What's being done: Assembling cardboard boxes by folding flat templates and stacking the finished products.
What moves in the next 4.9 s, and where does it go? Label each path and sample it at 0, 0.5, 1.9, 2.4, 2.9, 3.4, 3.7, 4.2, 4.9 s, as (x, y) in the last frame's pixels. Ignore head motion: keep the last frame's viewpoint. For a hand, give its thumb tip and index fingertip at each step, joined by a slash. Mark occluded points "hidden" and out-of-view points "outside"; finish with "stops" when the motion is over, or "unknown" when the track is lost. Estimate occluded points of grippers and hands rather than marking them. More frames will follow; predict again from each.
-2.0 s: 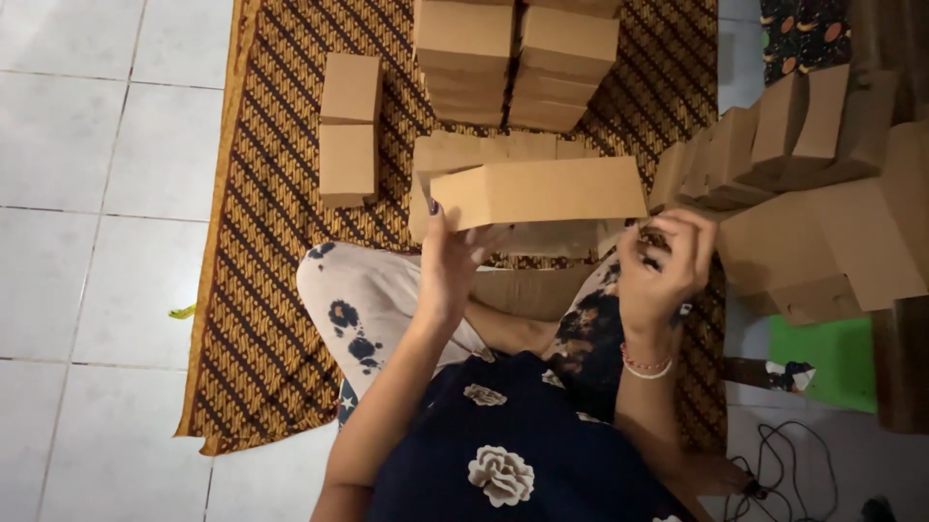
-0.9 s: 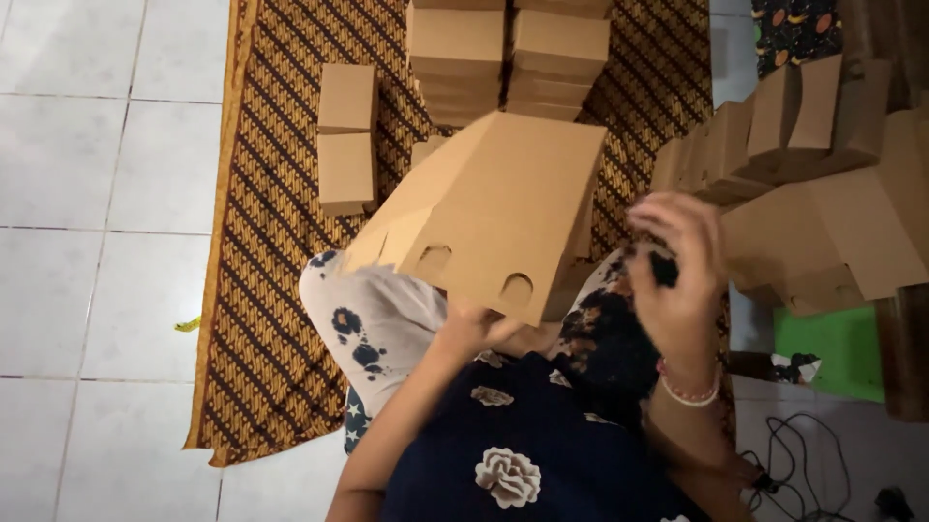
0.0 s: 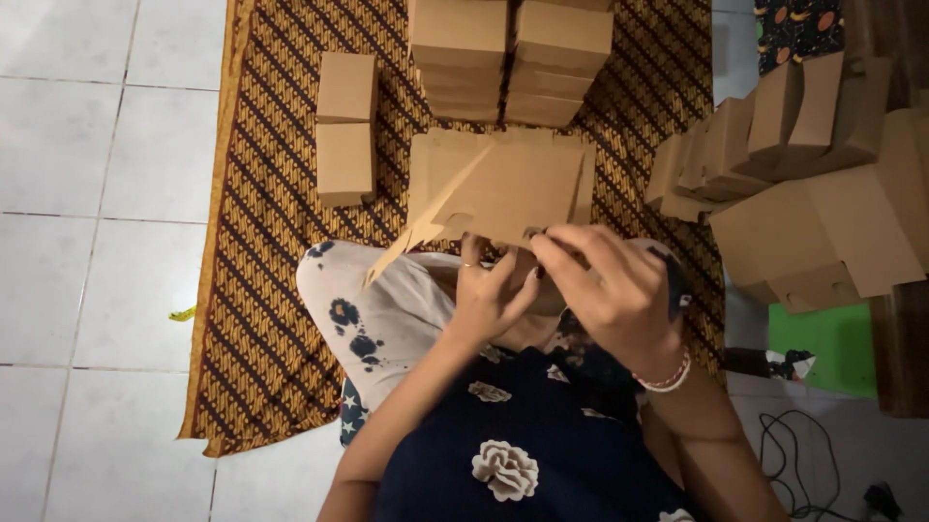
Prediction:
brown cardboard box template: (501, 196) (501, 211) (483, 210) (479, 211) (480, 205) (480, 204) (476, 200) (483, 214) (501, 246)
left hand: (537, 275)/(529, 255) (542, 249)/(546, 250) (539, 222)/(543, 216) (544, 228)/(545, 215) (551, 234)/(549, 221) (550, 229)/(550, 218) (545, 223)/(547, 218) (553, 225)/(557, 237) (562, 262)/(562, 262)
right hand: (542, 241)/(537, 240) (564, 206)/(558, 211) (574, 206)/(570, 207) (575, 207)/(572, 207) (582, 210)/(571, 210) (581, 211)/(577, 211) (582, 216)/(573, 216) (553, 238)/(543, 204) (549, 242)/(547, 240)

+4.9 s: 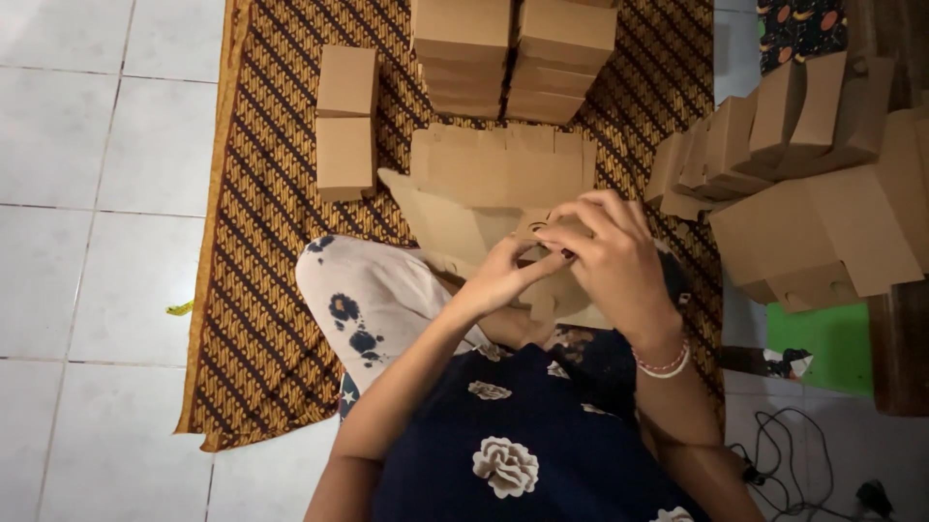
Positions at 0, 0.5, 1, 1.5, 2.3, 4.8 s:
brown cardboard box template: (501, 244) (525, 252) (530, 248) (500, 208) (499, 230) (498, 229)
left hand: (562, 259)/(562, 260) (468, 196)/(529, 238) (494, 216)/(513, 227) (508, 211)/(507, 192) (521, 246)/(531, 220) (510, 228)/(523, 225)
right hand: (549, 240)/(547, 237) (584, 227)/(577, 223) (590, 219)/(580, 215) (593, 189)/(587, 187) (560, 199)/(563, 197) (539, 206)/(546, 209)

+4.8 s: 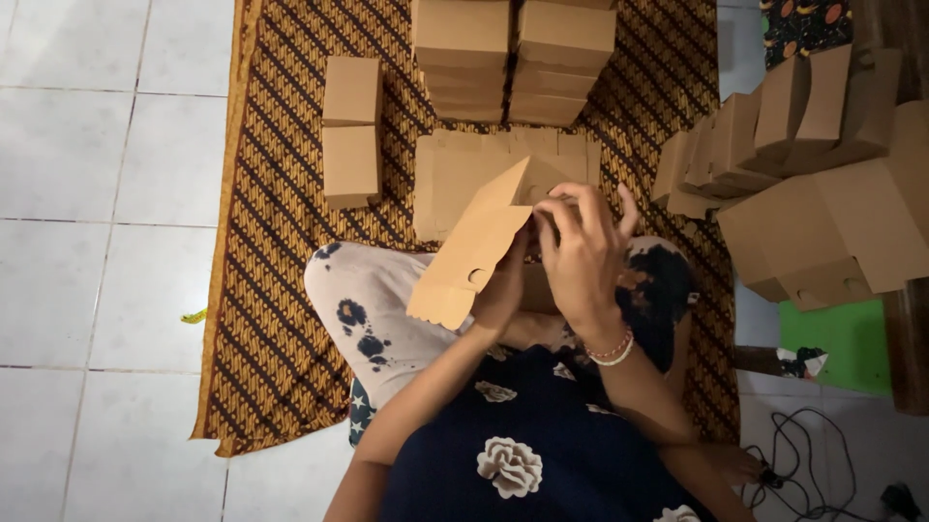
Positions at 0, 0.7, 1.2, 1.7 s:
brown cardboard box template: (496, 232) (494, 203) (483, 183) (495, 180)
left hand: (509, 231)/(523, 227) (496, 199)/(486, 199) (407, 187)/(418, 182) (401, 193)/(423, 188)
right hand: (536, 209)/(542, 211) (512, 232)/(505, 215) (621, 212)/(647, 177) (568, 214)/(602, 148)

